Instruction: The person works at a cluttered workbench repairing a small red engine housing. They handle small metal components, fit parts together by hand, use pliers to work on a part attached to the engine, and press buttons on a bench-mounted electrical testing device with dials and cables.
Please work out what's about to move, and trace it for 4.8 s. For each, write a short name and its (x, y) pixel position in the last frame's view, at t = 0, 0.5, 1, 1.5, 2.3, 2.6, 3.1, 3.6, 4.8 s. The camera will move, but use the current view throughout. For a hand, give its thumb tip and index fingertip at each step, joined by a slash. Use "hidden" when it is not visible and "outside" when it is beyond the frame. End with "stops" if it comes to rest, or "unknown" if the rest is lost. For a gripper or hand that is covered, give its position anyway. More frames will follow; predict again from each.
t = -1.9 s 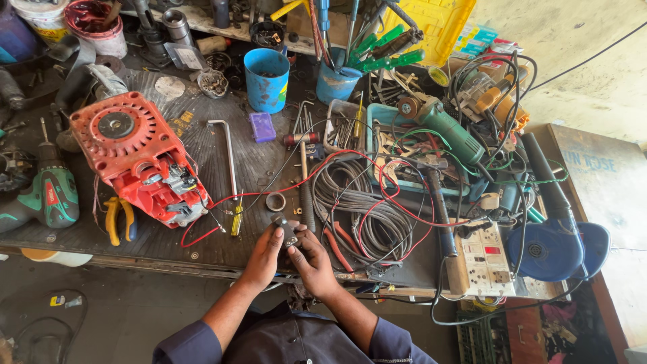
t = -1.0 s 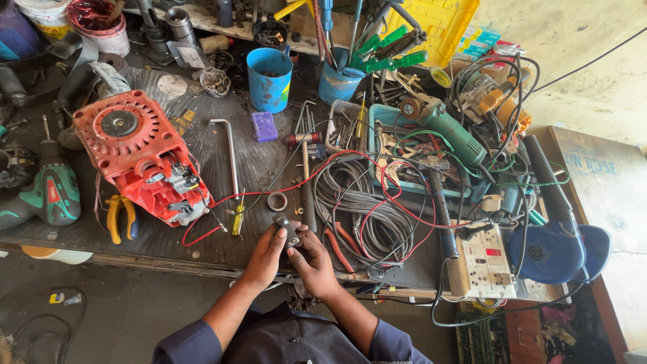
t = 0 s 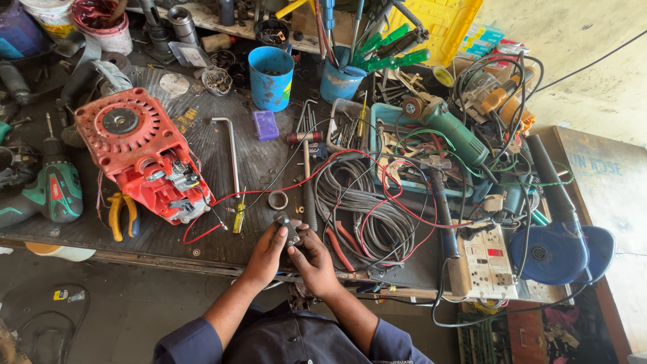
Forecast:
small black switch part: (288, 230) (287, 229) (291, 225) (289, 220) (284, 235) (284, 236) (288, 237) (287, 237) (272, 227)
left hand: (282, 229)/(298, 224) (289, 232)/(299, 223) (300, 224)/(310, 212) (312, 207)/(324, 202) (293, 229)/(306, 224) (292, 231)/(304, 222) (294, 233)/(299, 221) (295, 240)/(299, 229) (286, 205)/(294, 197)
right hand: (289, 249)/(287, 248) (296, 247)/(291, 244) (299, 236)/(290, 224) (281, 221)/(276, 215) (292, 253)/(290, 252) (292, 255)/(290, 254) (295, 280)/(296, 277) (397, 293)/(423, 283) (509, 288)/(522, 289)

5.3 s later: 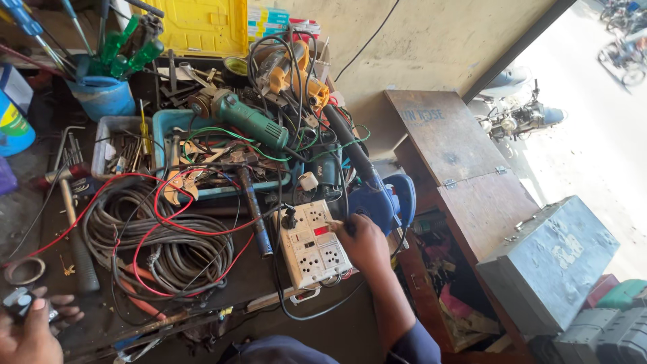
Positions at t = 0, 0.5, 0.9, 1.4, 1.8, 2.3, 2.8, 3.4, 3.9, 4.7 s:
small black switch part: (22, 302) (22, 306) (21, 306) (23, 304) (24, 303) (28, 300) (31, 291) (29, 290) (31, 291) (33, 300)
beige plug on black cord: (337, 225) (324, 211) (317, 213) stops
left hand: (35, 288)/(41, 282) (40, 300)/(44, 297) (41, 303)/(44, 299) (43, 299)/(46, 297) (42, 296)/(47, 292) (47, 291)/(50, 287) (51, 285)/(48, 271) (48, 282)/(48, 269) (50, 285)/(49, 272) (52, 298)/(53, 288)
right hand: (333, 225)/(349, 223) (320, 213)/(331, 208) (316, 213)/(325, 210) (312, 215)/(324, 213) (388, 183)/(395, 189) (396, 163)/(387, 173) (397, 161)/(387, 177) (398, 161)/(392, 176) (340, 232)/(345, 239) (323, 242)/(325, 236)

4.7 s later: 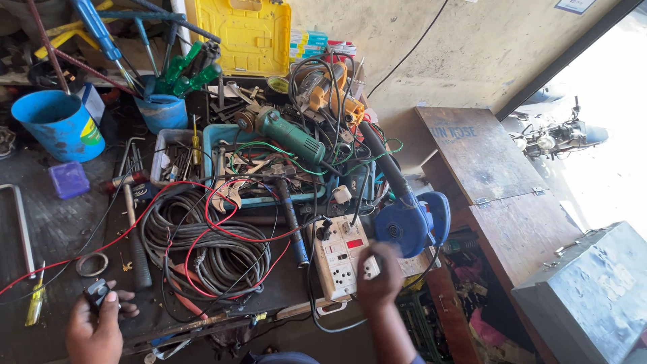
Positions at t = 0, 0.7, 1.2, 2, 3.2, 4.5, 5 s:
small black switch part: (97, 293) (92, 295) (92, 295) (92, 295) (102, 295) (112, 297) (112, 298)
beige plug on black cord: (350, 229) (351, 228) (384, 245) (375, 247) stops
left hand: (112, 293)/(113, 283) (108, 294)/(109, 289) (108, 295)/(109, 291) (108, 296)/(110, 291) (118, 297)/(117, 288) (125, 304)/(127, 291) (122, 304)/(124, 297)
right hand: (360, 257)/(362, 251) (348, 224)/(359, 232) (375, 239)/(383, 253) (332, 298)/(352, 283) (242, 331)/(258, 326) (87, 325)/(125, 289) (91, 316)/(123, 285)

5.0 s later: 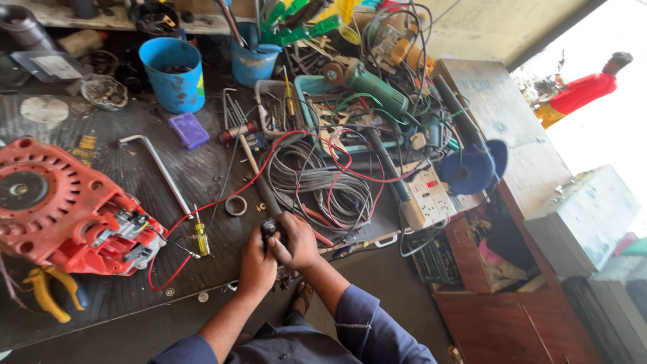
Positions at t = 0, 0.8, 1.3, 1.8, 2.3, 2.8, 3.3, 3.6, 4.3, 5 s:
left hand: (277, 234)/(272, 229) (278, 236)/(272, 232) (278, 237)/(271, 235) (279, 237)/(272, 231) (279, 236)/(273, 231) (275, 248)/(274, 235) (274, 252)/(277, 249) (271, 237)/(276, 241) stops
right hand: (268, 241)/(275, 219) (270, 244)/(275, 223) (272, 246)/(276, 224) (271, 245)/(277, 224) (270, 244)/(275, 221) (273, 245)/(278, 228) (271, 252)/(275, 231) (271, 243)/(278, 234) stops

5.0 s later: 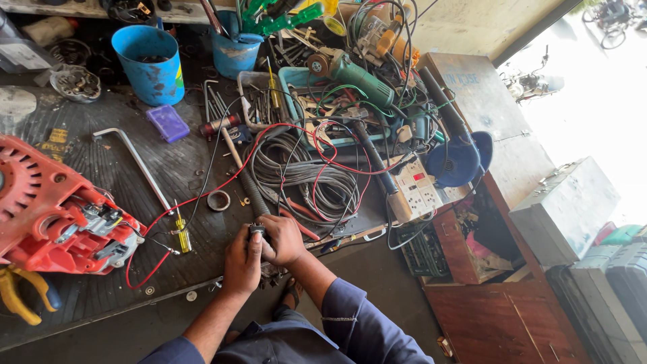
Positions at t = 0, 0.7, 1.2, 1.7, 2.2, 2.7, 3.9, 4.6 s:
left hand: (257, 234)/(259, 236) (258, 233)/(260, 234) (256, 231)/(258, 232) (257, 232)/(259, 236) (256, 232)/(258, 233) (256, 231)/(258, 233) (258, 230)/(257, 233) (253, 231)/(245, 225)
right hand: (252, 239)/(261, 229) (253, 237)/(261, 228) (251, 235)/(258, 227) (253, 237)/(257, 223) (251, 237)/(259, 227) (251, 235)/(259, 228) (253, 236)/(258, 227) (257, 234)/(243, 209)

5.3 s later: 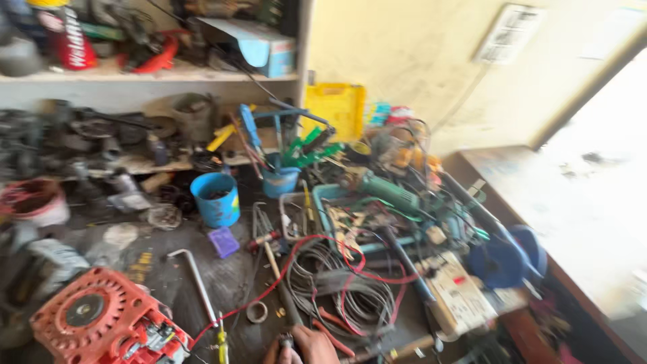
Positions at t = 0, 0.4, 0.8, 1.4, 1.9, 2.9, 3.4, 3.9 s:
small black switch part: (286, 341) (287, 354) (289, 353) (291, 344) (289, 339) (275, 331) (280, 337) (280, 337)
left hand: (293, 327)/(296, 322) (290, 356)/(296, 344) (295, 346)/(300, 332) (301, 328)/(303, 310) (298, 336)/(296, 313) (285, 345)/(254, 320) (288, 353)/(265, 326) (289, 358)/(273, 332)
right hand: (287, 350)/(285, 335) outside/(289, 344) outside/(289, 342) (291, 357)/(287, 331) (291, 351)/(289, 324) outside/(298, 357) (406, 329)/(453, 330) (485, 279)/(494, 260)

